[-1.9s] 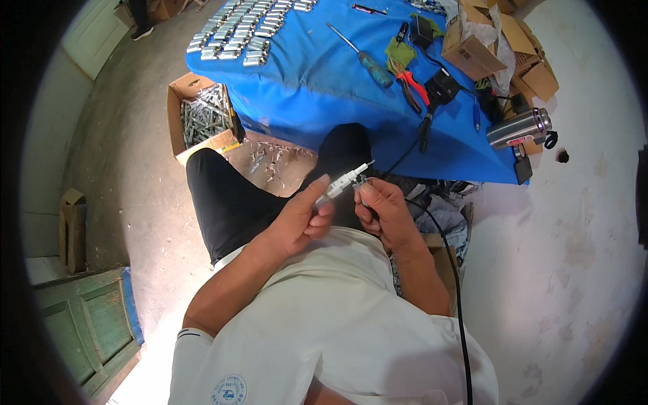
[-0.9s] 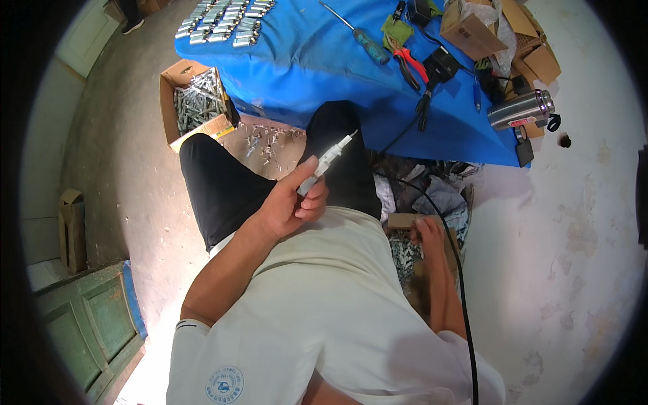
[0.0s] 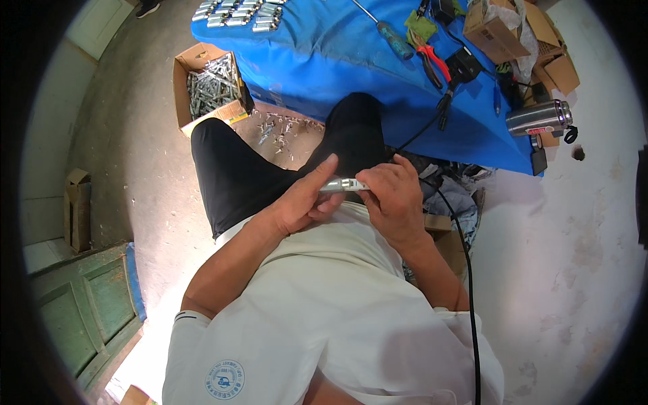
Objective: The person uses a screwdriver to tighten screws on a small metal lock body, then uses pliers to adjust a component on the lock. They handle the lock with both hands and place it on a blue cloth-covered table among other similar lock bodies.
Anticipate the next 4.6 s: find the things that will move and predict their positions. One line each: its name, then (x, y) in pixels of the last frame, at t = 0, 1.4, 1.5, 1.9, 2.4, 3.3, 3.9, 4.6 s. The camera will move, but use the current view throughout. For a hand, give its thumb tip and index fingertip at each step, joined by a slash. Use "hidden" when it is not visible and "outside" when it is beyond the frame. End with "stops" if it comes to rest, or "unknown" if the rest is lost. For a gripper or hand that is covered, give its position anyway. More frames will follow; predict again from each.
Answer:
small silver lock body: (340, 186) (346, 195) (345, 195) (341, 204) (349, 211) (355, 220) (361, 227) (354, 205)
left hand: (332, 158)/(330, 202) (340, 179)/(332, 212) (339, 178)/(331, 212) (355, 211)/(338, 224) (362, 222)/(347, 231) (370, 231)/(354, 235) (375, 240)/(356, 242) (342, 176)/(337, 227)
right hand: (362, 191)/(362, 174) (358, 207)/(367, 195) (353, 209)/(367, 202) (364, 211)/(373, 205) (366, 221)/(371, 213) (375, 230)/(377, 217) (388, 237)/(393, 230) (375, 197)/(369, 208)

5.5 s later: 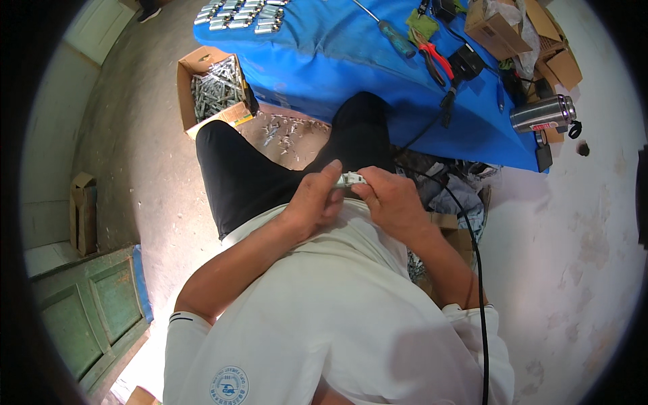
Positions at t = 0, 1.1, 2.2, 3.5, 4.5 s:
small silver lock body: (345, 180) (360, 181) (361, 169) (336, 167) (316, 170)
left hand: (337, 164)/(331, 200) (357, 174)/(341, 208) (353, 156)/(335, 187) (326, 156)/(326, 182) (317, 155)/(312, 186)
right hand: (356, 188)/(360, 180) (360, 191)/(376, 183) (357, 174)/(369, 170) (345, 171)/(352, 170) (434, 231)/(440, 223)

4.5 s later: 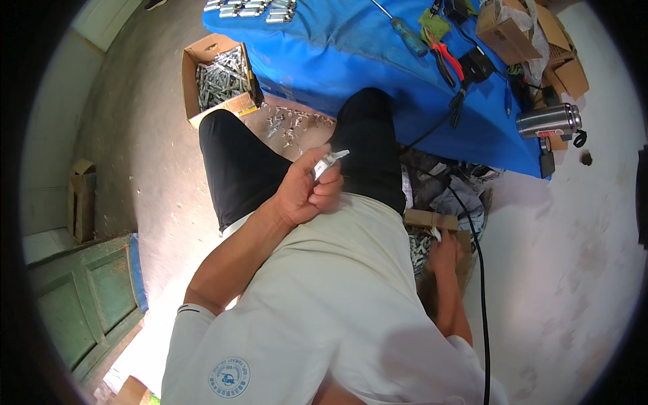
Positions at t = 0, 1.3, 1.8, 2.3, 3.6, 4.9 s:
small silver lock body: (325, 164) (342, 177) (338, 176) (338, 174) (340, 175) (344, 180)
left hand: (327, 148)/(320, 180) (343, 155)/(339, 191) (339, 154)/(335, 190) (340, 152)/(334, 188) (344, 152)/(342, 187) (349, 161)/(358, 188)
right hand: (435, 233)/(442, 225) (363, 177)/(354, 176) (359, 178)/(351, 172) (358, 177)/(348, 173) (362, 167)/(351, 164) (362, 164)/(353, 171)

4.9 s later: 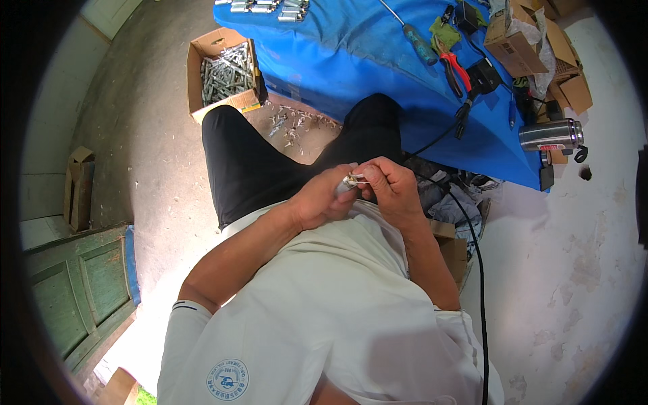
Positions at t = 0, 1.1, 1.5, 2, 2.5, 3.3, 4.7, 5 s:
small silver lock body: (347, 183) (333, 177) (328, 175) (326, 173) (337, 175) (347, 183) stops
red and black pliers: (452, 66) (455, 62) (448, 61) (476, 62) (396, 220) (395, 220) (399, 222) (396, 227)
left hand: (352, 165)/(360, 193) (338, 158)/(325, 193) (332, 157)/(322, 191) (331, 154)/(322, 188) (342, 154)/(332, 190) (353, 165)/(337, 195) (361, 170)/(342, 193) (359, 168)/(342, 192)
right hand: (366, 168)/(356, 175) (443, 82)/(457, 78) (438, 75)/(460, 61) (478, 78)/(481, 70) (409, 253)/(387, 224) (424, 251)/(397, 230) (418, 235)/(395, 233) (417, 242)/(393, 239)

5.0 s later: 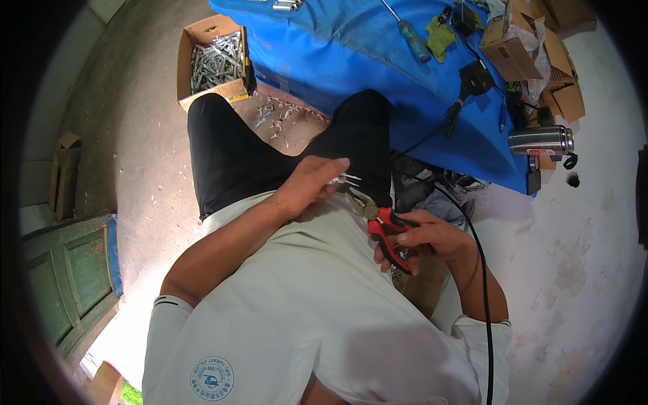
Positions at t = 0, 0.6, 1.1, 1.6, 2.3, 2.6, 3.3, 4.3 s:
right hand: (402, 239)/(377, 235) (410, 235)/(380, 231) (407, 235)/(379, 230) (406, 235)/(378, 231) (406, 234)/(377, 235) (402, 237)/(376, 237) (384, 255)/(375, 241) (396, 252)/(381, 242)

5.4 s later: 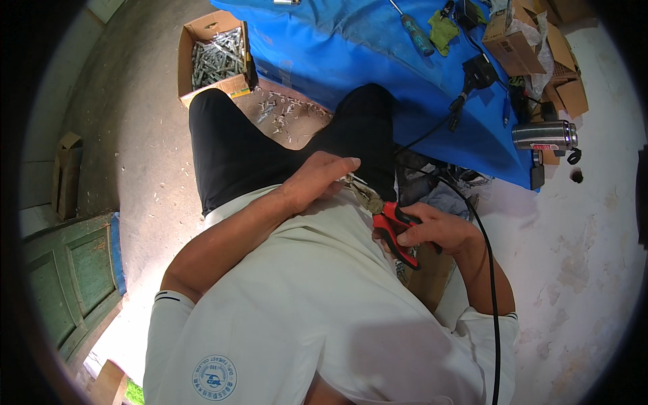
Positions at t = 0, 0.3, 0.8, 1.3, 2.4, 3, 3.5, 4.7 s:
small silver lock body: (345, 179) (347, 180) (345, 178) (342, 175) (345, 177) (341, 173) (332, 167) (327, 157)
red and black pliers: (387, 218) (386, 219) (388, 222) (392, 221) (386, 216) (380, 211) (370, 200) (370, 186)
left hand: (356, 161)/(332, 179) (359, 162)/(333, 179) (355, 161)/(331, 179) (352, 160)/(330, 178) (355, 160)/(333, 179) (347, 155)/(326, 178) (336, 154)/(322, 176) (331, 138)/(319, 170)
right hand: (400, 241)/(382, 226) (400, 242)/(380, 234) (407, 246)/(378, 233) (411, 247)/(382, 232) (406, 236)/(378, 229) (385, 234)/(373, 226) (377, 221)/(379, 194) (376, 215)/(380, 176)

